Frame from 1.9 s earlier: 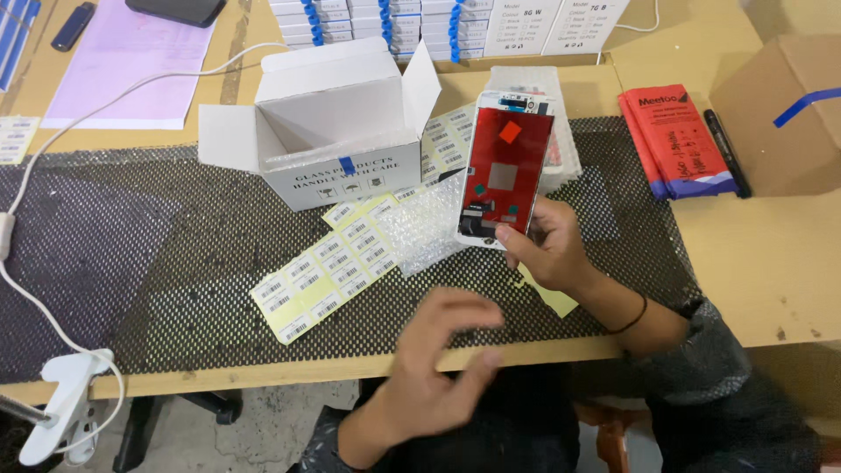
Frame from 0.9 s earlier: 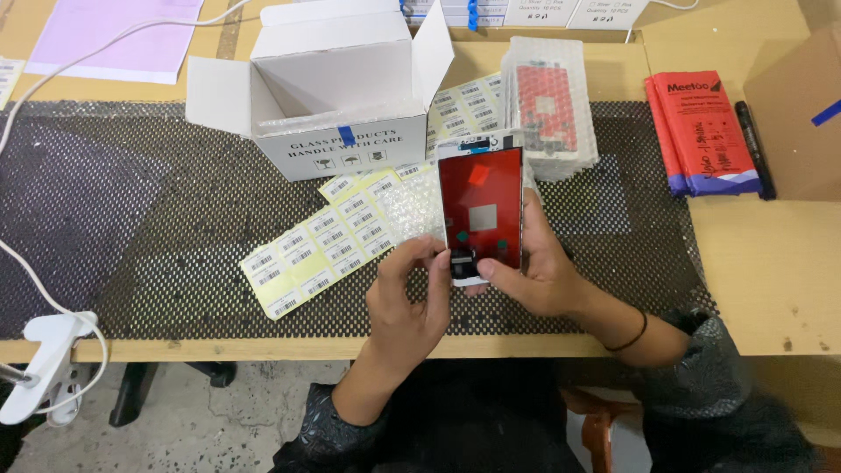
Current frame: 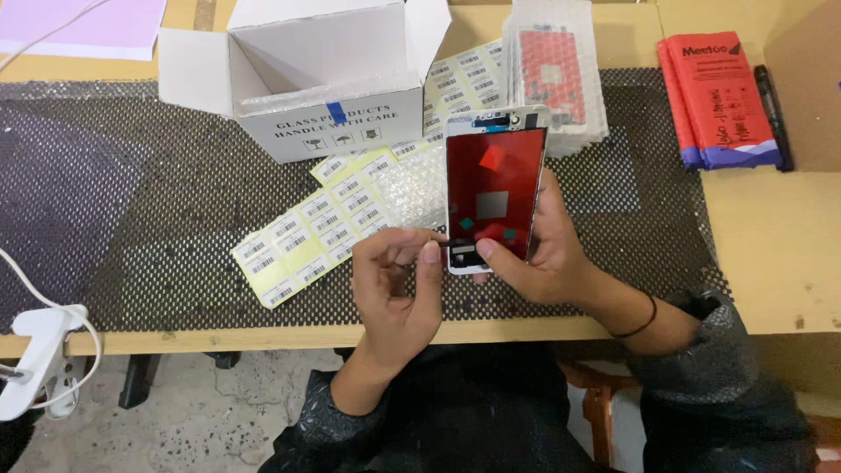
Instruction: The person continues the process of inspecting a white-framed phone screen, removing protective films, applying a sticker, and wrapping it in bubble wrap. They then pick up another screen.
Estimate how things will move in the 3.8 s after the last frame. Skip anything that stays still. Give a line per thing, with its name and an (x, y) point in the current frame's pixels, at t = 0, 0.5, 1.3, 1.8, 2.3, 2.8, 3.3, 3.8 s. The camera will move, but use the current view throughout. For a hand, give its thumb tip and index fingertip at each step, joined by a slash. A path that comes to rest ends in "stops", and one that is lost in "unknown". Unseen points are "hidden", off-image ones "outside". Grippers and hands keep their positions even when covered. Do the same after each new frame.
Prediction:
white-framed phone screen with red backing: (494, 192) (488, 196) (483, 199) (488, 204) (423, 204) (421, 207) (425, 204) (411, 201)
left hand: (431, 250)/(410, 230) (457, 267)/(435, 233) (471, 278)/(437, 236) (461, 273)/(444, 247) (440, 263)/(433, 233) (444, 262)/(430, 238) (447, 260)/(430, 232) (433, 256)/(417, 230)
right hand: (480, 244)/(490, 179) (486, 230)/(486, 180) (503, 240)/(487, 176) (498, 239)/(478, 197) (468, 244)/(467, 180) (463, 244)/(464, 248) (463, 246)/(465, 246) (461, 259)/(467, 262)

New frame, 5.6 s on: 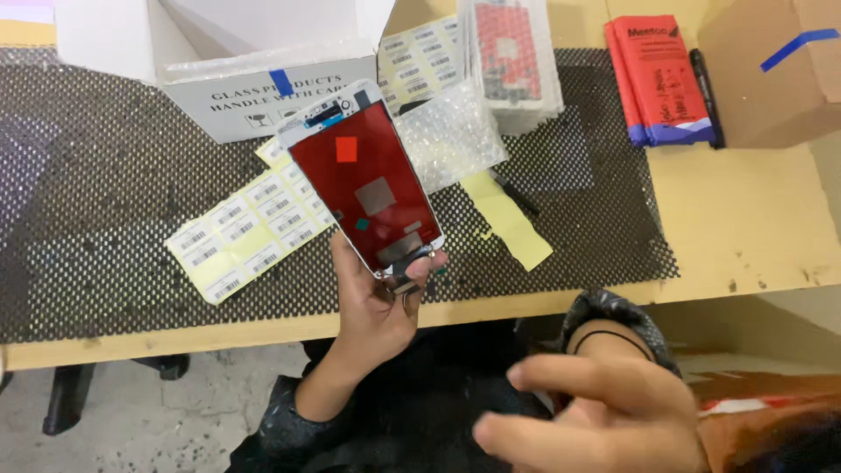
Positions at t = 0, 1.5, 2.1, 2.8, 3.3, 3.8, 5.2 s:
white-framed phone screen with red backing: (367, 181) (482, 171) (499, 163) (510, 159) (513, 153) (510, 153) (507, 162)
left hand: (418, 276)/(372, 224) (436, 268)/(428, 228) (443, 271)/(443, 269) (443, 273)/(446, 262) (441, 278)/(437, 250) (435, 272)/(403, 249) (438, 294)/(396, 275)
right hand: outside/(515, 453) (489, 224)/(488, 226) (506, 214)/(516, 249) (519, 217)/(506, 215) (518, 210)/(507, 200) (511, 209)/(516, 237) (511, 219)/(508, 229)

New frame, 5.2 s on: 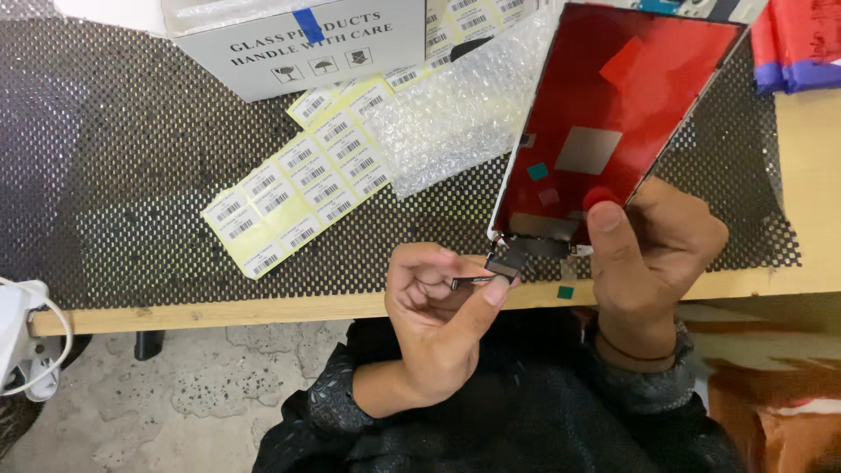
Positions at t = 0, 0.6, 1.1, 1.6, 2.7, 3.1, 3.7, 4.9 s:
white-framed phone screen with red backing: (607, 125) (606, 123) (597, 126) (598, 129) (597, 127) (578, 130) (584, 135) (529, 152)
left hand: (498, 287)/(449, 261) (500, 286)/(460, 275) (491, 275)/(456, 265) (493, 286)/(461, 270) (490, 287)/(460, 274) (473, 289)/(450, 252) (522, 279)/(499, 253) (501, 267)/(463, 247)
right hand: (603, 202)/(592, 211) (608, 198)/(591, 201) (598, 201)/(593, 221) (598, 201)/(594, 227) (597, 200)/(607, 241) (591, 201)/(587, 230) (597, 206)/(578, 204) (558, 243)/(544, 213)

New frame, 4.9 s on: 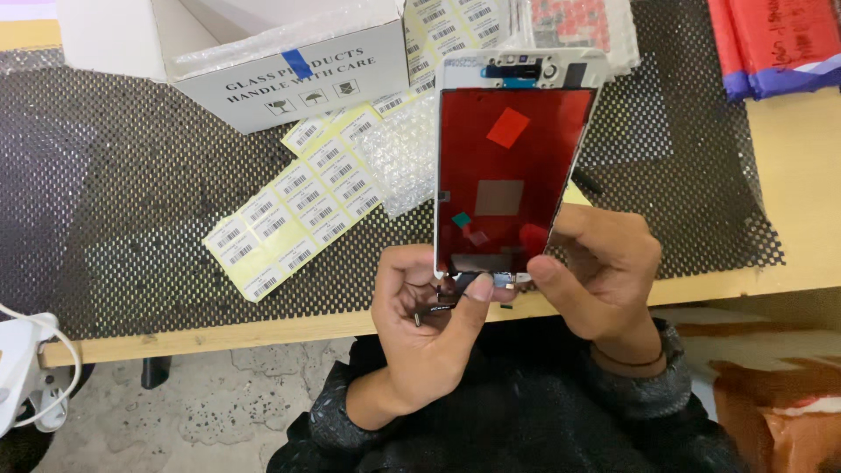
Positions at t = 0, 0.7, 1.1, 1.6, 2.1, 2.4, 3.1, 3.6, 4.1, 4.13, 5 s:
white-framed phone screen with red backing: (505, 175) (491, 183) (485, 180) (480, 175) (489, 164) (492, 157) (507, 153) (500, 157) (533, 147) (532, 151) (544, 180)
left hand: (484, 283)/(448, 266) (474, 289)/(441, 274) (489, 289)/(441, 272) (486, 282)/(437, 268) (485, 271)/(445, 248) (464, 264)/(437, 239) (445, 266)/(440, 241) (464, 272)/(438, 249) (470, 293)/(454, 252) (469, 294)/(452, 254) (467, 303)/(467, 279)
right hand: (536, 258)/(524, 230) (518, 276)/(528, 222) (515, 275)/(524, 214) (506, 271)/(518, 201) (512, 265)/(540, 185) (509, 263)/(532, 187) (515, 267)/(543, 185) (511, 263)/(528, 187) (544, 257)/(586, 182) (543, 259)/(585, 183) (542, 280)/(568, 222)

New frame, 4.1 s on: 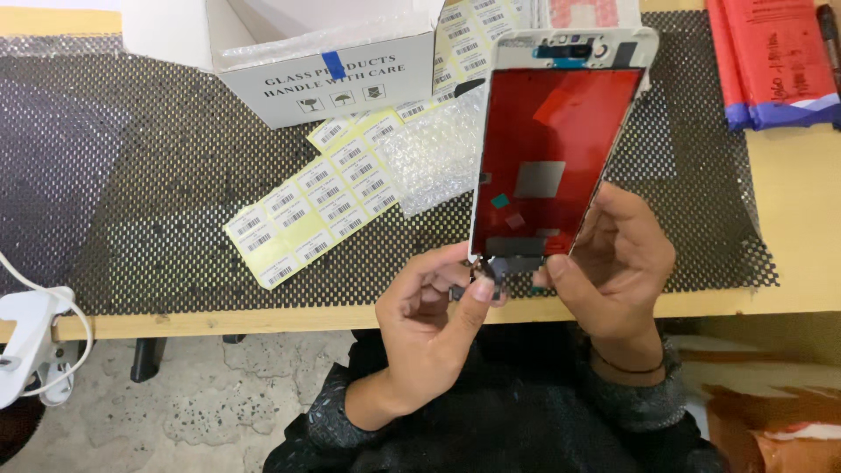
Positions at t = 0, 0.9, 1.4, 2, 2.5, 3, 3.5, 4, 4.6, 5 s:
white-framed phone screen with red backing: (549, 156) (561, 182) (547, 192) (541, 201) (530, 161) (532, 157) (534, 152) (522, 167) (507, 178) (513, 169)
left hand: (484, 286)/(469, 248) (484, 291)/(484, 269) (478, 284)/(476, 270) (474, 278)/(470, 267) (470, 272)/(476, 257) (476, 275)/(473, 245) (472, 298)/(478, 253) (486, 314)/(478, 275) (495, 306)/(494, 291) (493, 297)/(499, 283)
right hand: (553, 260)/(597, 190) (553, 276)/(580, 223) (544, 276)/(571, 240) (540, 277)/(569, 237) (544, 261)/(565, 192) (544, 256)/(568, 183) (548, 254)/(575, 182) (545, 263)/(561, 189) (554, 251)/(557, 190) (556, 240)/(568, 175)

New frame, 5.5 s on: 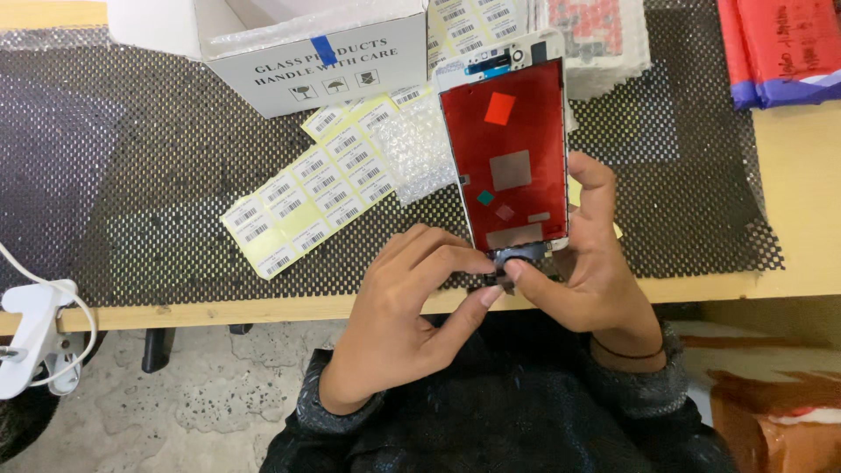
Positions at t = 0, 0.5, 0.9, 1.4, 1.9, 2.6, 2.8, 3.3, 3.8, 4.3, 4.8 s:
white-framed phone screen with red backing: (507, 152) (496, 161) (501, 160) (497, 171) (491, 173) (481, 175) (480, 172) (496, 163) (485, 168) (495, 160) (503, 157)
left hand: (498, 289)/(490, 269) (469, 243)/(468, 237) (481, 243)/(469, 240) (476, 242)/(437, 238) (474, 239)/(430, 246) (476, 237)/(447, 248) (473, 233)/(447, 245) (456, 271)/(452, 243) (479, 243)/(447, 232) (482, 238)/(448, 211) (497, 259)/(487, 249)
right hand: (512, 265)/(551, 163) (508, 268)/(513, 196) (512, 275)/(552, 169) (514, 279)/(537, 180) (510, 282)/(514, 215) (520, 282)/(516, 197) (515, 284)/(533, 177) (507, 264)/(540, 166) (514, 254)/(527, 176) (515, 247)/(537, 164) (522, 258)/(550, 162)

